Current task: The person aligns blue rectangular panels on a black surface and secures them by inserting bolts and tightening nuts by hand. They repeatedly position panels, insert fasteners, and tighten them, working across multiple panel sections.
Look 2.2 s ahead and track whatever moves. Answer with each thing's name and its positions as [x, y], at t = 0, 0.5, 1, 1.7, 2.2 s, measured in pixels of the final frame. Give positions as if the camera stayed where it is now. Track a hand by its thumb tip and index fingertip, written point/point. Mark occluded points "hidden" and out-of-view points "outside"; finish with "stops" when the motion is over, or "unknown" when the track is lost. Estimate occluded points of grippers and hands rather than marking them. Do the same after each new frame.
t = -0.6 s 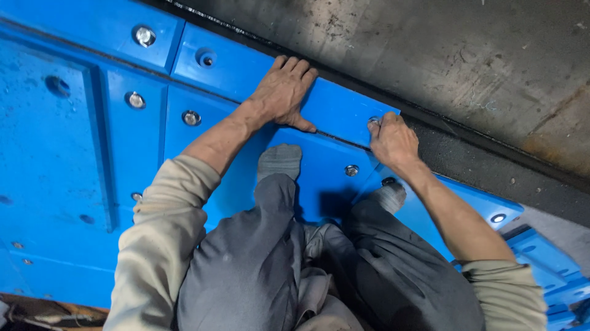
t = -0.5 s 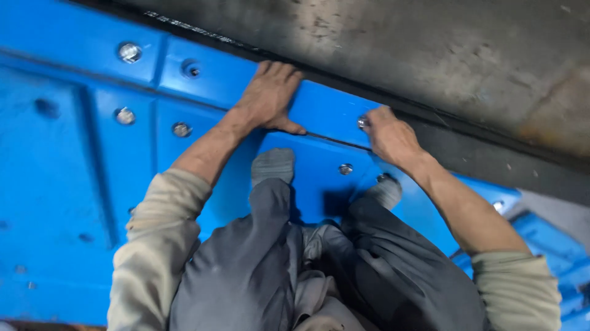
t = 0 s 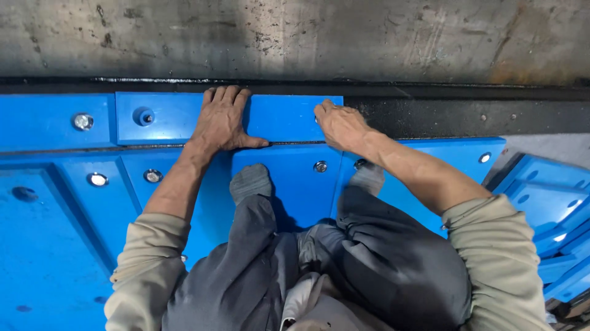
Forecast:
narrow blue rectangular panel: [230, 118] [233, 119] [226, 122] [232, 121] [252, 118]
left hand: [264, 150]/[247, 92] [264, 147]/[246, 91] [264, 145]/[250, 87] [246, 118]/[231, 85] [245, 117]/[234, 105]
right hand: [327, 124]/[325, 116] [326, 125]/[327, 117] [323, 125]/[323, 113] [388, 147]/[392, 143] [380, 258]/[384, 263]

